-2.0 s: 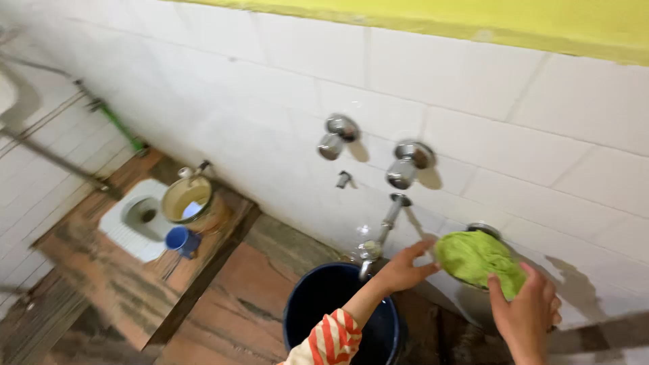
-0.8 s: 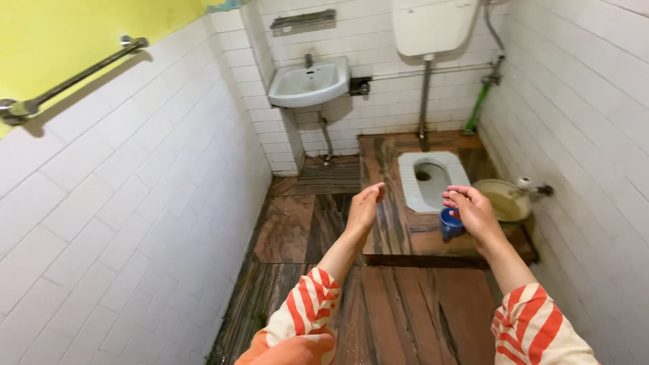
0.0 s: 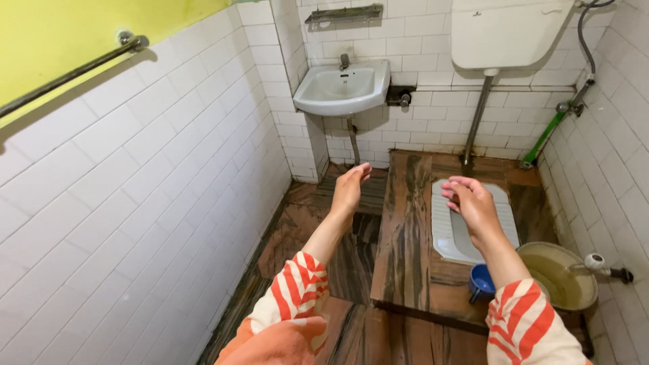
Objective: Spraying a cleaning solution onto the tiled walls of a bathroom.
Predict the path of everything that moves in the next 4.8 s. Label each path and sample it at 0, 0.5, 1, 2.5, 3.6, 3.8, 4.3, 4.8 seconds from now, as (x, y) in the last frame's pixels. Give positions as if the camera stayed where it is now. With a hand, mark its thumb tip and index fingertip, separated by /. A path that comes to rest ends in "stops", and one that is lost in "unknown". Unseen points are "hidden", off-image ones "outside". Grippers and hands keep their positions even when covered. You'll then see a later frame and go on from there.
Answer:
clear spray bottle with white nozzle: hidden hidden outside outside outside outside outside (306, 17)
left hand: (359, 169)/(368, 164) (366, 120)/(372, 118) (383, 82)/(389, 82) outside outside outside outside (322, 18)/(301, 16)
right hand: (455, 183)/(449, 180) (442, 122)/(437, 122) (448, 88)/(444, 90) outside outside outside outside (318, 5)/(310, 5)

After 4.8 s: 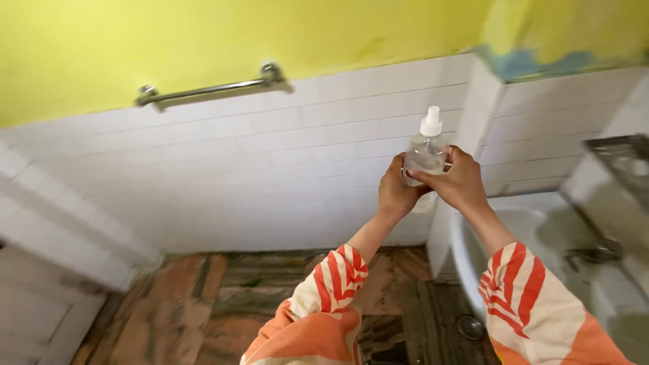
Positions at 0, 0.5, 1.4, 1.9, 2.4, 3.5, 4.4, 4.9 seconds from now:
clear spray bottle with white nozzle: (426, 160) (362, 156) (394, 141) (397, 145) (427, 139) (472, 133) (474, 132) (489, 125)
left hand: (436, 186)/(411, 155) (373, 179)/(345, 153) (398, 157)/(384, 135) (400, 163)/(382, 132) (432, 157)/(422, 141) (459, 150)/(462, 130) (461, 149)/(461, 132) (472, 144)/(475, 120)
right hand: (410, 173)/(428, 155) (349, 171)/(363, 154) (382, 148)/(397, 137) (382, 148)/(397, 142) (403, 138)/(435, 104) (450, 119)/(485, 97) (451, 118)/(484, 94) (463, 109)/(499, 80)

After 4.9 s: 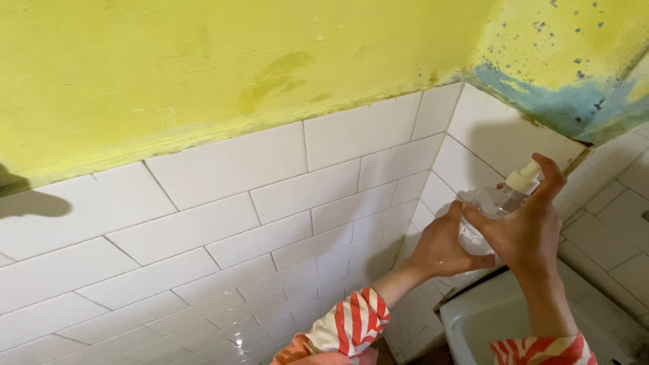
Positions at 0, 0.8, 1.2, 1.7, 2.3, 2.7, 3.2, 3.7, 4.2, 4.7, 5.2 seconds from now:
clear spray bottle with white nozzle: (489, 213) (515, 229) (496, 242) (487, 219) (452, 203) (429, 192) (407, 188) (379, 195) (366, 202) (359, 215) (339, 213)
left hand: (493, 263)/(469, 209) (512, 279)/(493, 216) (494, 289)/(481, 229) (484, 264)/(470, 202) (456, 252)/(429, 197) (441, 234)/(411, 198) (425, 230)/(392, 201) (403, 231)/(363, 207) (394, 235)/(349, 213) (380, 247)/(331, 214) (360, 252)/(316, 221)
right hand: (467, 206)/(536, 157) (492, 216)/(571, 171) (479, 226)/(548, 190) (470, 201)/(540, 162) (435, 191)/(487, 152) (413, 171)/(455, 136) (391, 174)/(423, 132) (360, 182)/(387, 133) (345, 186)/(370, 135) (375, 145)/(333, 183) (349, 144)/(317, 186)

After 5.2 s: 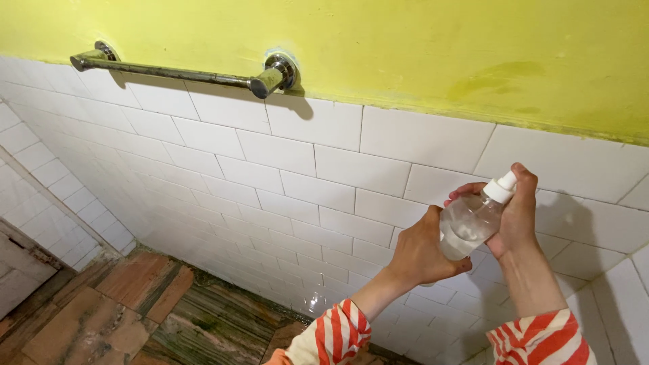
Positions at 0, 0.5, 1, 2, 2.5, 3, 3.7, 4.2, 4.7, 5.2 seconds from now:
clear spray bottle with white nozzle: (469, 223) (444, 212) (438, 208) (386, 195) (365, 191) (358, 193) (339, 178) (330, 176) (308, 176) (275, 170)
left hand: (468, 267)/(443, 219) (447, 254)/(422, 214) (441, 248)/(418, 208) (395, 230)/(372, 198) (373, 226)/(352, 193) (365, 228)/(346, 193) (349, 211)/(328, 183) (344, 207)/(317, 182) (320, 207)/(294, 179) (284, 201)/(267, 174)
right hand: (520, 166)/(463, 190) (488, 153)/(450, 183) (475, 148)/(446, 176) (406, 136)/(386, 159) (383, 132)/(365, 159) (379, 133)/(361, 161) (356, 116)/(339, 144) (339, 116)/(325, 145) (319, 117)/(306, 144) (284, 118)/(272, 141)

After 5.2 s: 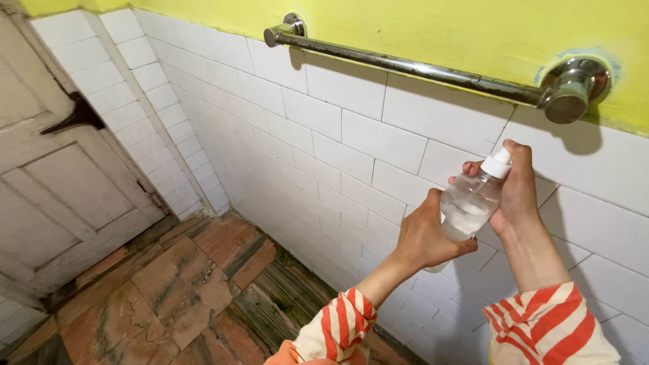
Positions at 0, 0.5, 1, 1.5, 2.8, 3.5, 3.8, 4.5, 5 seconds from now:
clear spray bottle with white nozzle: (469, 205) (449, 199) (433, 198) (409, 177) (352, 144) (323, 144) (319, 143) (326, 135) (322, 135)
left hand: (473, 247)/(444, 202) (449, 240)/(427, 197) (432, 236)/(413, 197) (413, 213)/(391, 181) (357, 176)/(341, 148) (328, 175)/(316, 151) (332, 173)/(313, 145) (340, 162)/(319, 141) (332, 167)/(317, 143)
right hand: (510, 142)/(478, 168) (489, 138)/(461, 162) (469, 137)/(442, 161) (439, 119)/(414, 145) (373, 88)/(355, 113) (344, 88)/(334, 94) (301, 131)/(339, 86) (312, 123)/(337, 92) (308, 121)/(334, 88)

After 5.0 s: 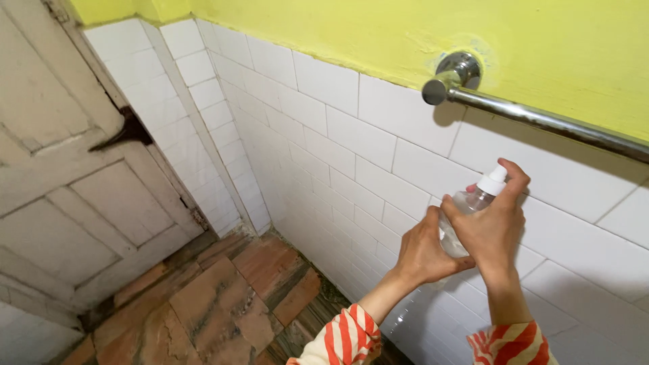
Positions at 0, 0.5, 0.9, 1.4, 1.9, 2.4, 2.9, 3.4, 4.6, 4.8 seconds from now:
clear spray bottle with white nozzle: (463, 218) (418, 196) (398, 186) (372, 174) (362, 167) (377, 158) (378, 151) (345, 143) (312, 144) (305, 140)
left hand: (476, 264)/(442, 218) (425, 239)/(406, 200) (403, 228)/(387, 187) (378, 214)/(366, 172) (368, 206)/(357, 168) (381, 197)/(368, 161) (377, 184)/(362, 153) (354, 181)/(340, 145) (320, 180)/(316, 143) (313, 174)/(307, 133)
right hand: (446, 199)/(502, 163) (404, 176)/(453, 143) (384, 165)/(430, 134) (356, 154)/(398, 120) (349, 146)/(385, 118) (365, 138)/(405, 108) (403, 110)/(410, 103) (324, 133)/(363, 96) (298, 126)/(330, 94) (291, 122)/(323, 91)

